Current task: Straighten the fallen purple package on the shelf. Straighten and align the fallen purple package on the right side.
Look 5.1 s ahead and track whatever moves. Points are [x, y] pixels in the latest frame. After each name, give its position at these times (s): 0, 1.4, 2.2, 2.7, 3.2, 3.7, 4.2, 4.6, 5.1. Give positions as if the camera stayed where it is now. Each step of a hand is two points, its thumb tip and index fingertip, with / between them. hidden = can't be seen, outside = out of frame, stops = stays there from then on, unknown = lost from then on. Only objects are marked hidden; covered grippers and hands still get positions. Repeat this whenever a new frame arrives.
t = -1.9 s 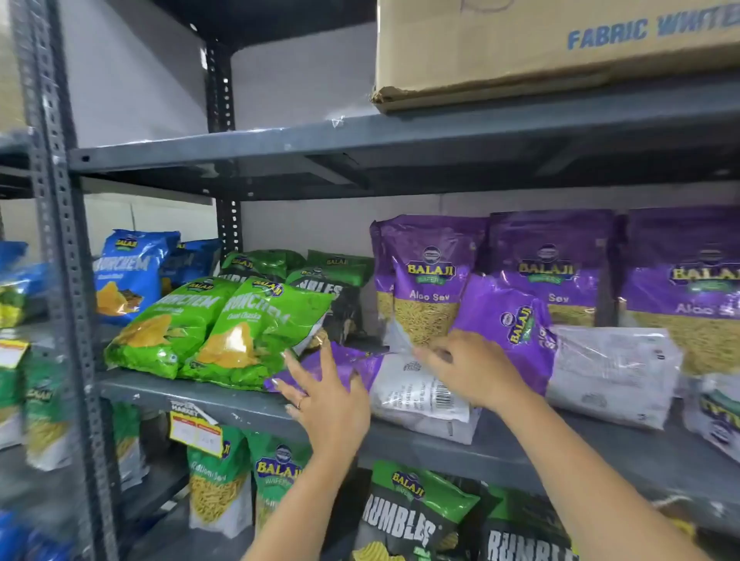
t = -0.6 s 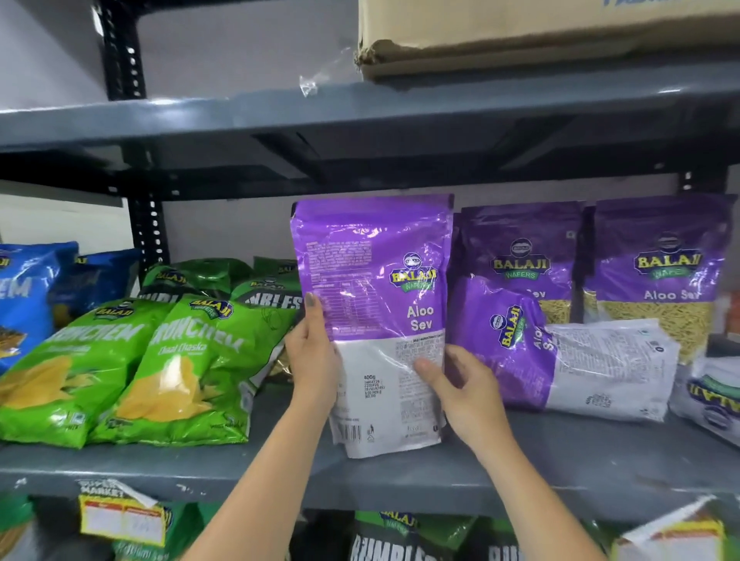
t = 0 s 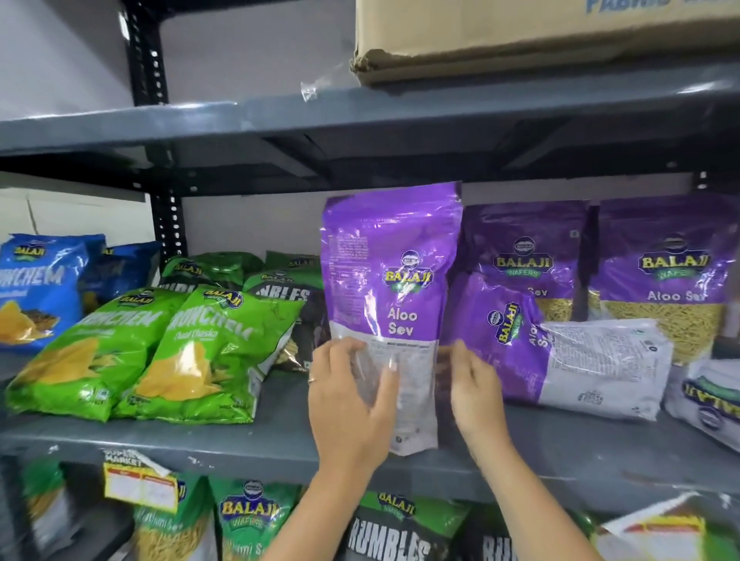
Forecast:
purple Balaji Aloo Sev pouch: [387, 315] [363, 318] stops
purple Balaji Aloo Sev pouch: [555, 353] [546, 348] [554, 313] [555, 316] [557, 325] [528, 320] [527, 309] [527, 315] [524, 316]
purple Balaji Aloo Sev pouch: [709, 401] [709, 401] [709, 401] [709, 401] [709, 401] [709, 401] [709, 401] [709, 401] outside
left hand: [393, 361]/[367, 345] [357, 396]/[354, 371] [509, 327]/[520, 340] [516, 324]/[504, 320] [510, 339]/[515, 334] [531, 335]/[502, 317] [492, 326]/[488, 309] [494, 336]/[479, 316] [655, 405]/[682, 377]
right hand: [452, 341]/[426, 358] [521, 301]/[546, 275] [615, 297]/[601, 310] [640, 294]/[595, 310] [609, 334]/[601, 326] [576, 336]/[582, 329] [566, 330]/[565, 314] [565, 328]/[566, 317] [720, 395]/outside

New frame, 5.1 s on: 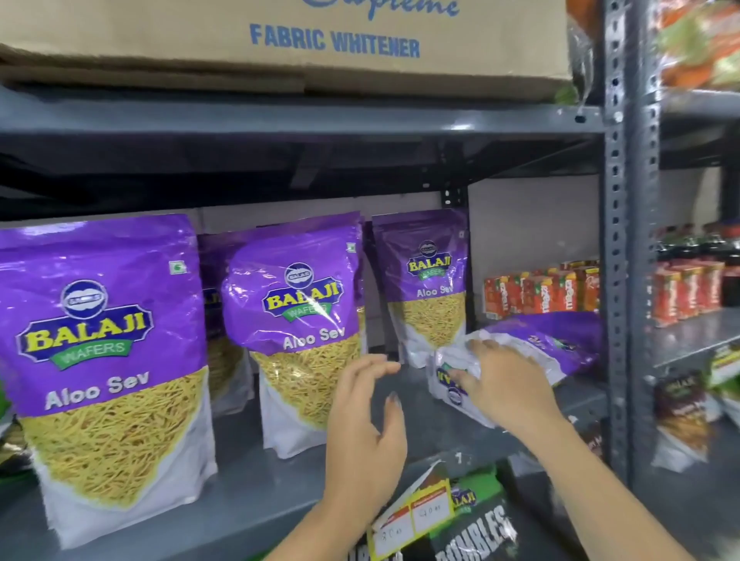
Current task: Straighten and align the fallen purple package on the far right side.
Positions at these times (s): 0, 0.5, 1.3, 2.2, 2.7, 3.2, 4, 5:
purple Balaji Aloo Sev pouch: [301, 333] [301, 333] [301, 333] [301, 333] [301, 333] [301, 333] [305, 332] [331, 327]
purple Balaji Aloo Sev pouch: [520, 359] [503, 381] [449, 307] [463, 303] [449, 312] [448, 307] [462, 299] [462, 299]
left hand: [395, 398]/[408, 368] [454, 344]/[455, 358] [432, 334]/[403, 320] [471, 335]/[457, 329] [461, 330]/[426, 316] [428, 331]/[416, 332] [302, 360]/[284, 344] [300, 379]/[281, 346]
right hand: [452, 370]/[469, 347] [515, 354]/[538, 360] [488, 325]/[503, 294] [507, 310]/[495, 319] [480, 335]/[491, 304] [469, 368]/[479, 318] [391, 338]/[405, 290] [363, 343]/[390, 309]

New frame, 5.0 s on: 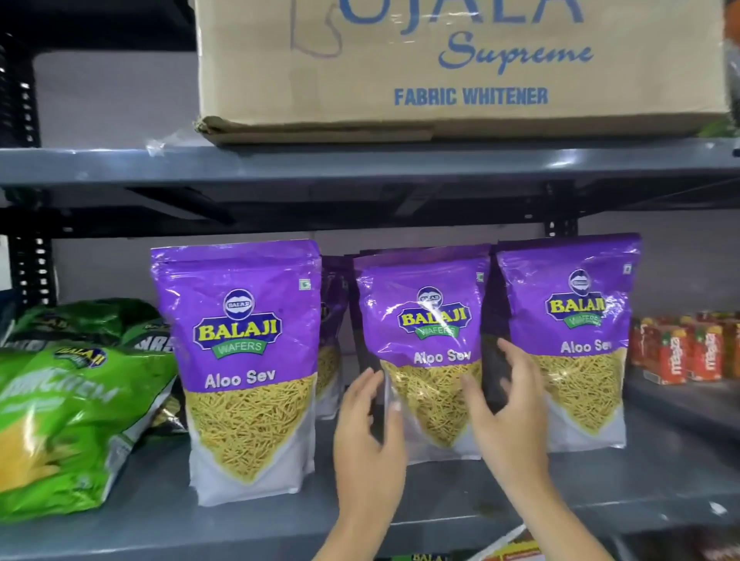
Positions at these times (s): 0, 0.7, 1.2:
purple Balaji Aloo Sev pouch: [243, 370] [267, 364] [286, 357]
left hand: [398, 399]/[383, 365] [236, 389]/[234, 374] [263, 380]/[254, 368]
right hand: [462, 374]/[491, 344] [273, 435]/[312, 370] [298, 420]/[331, 363]

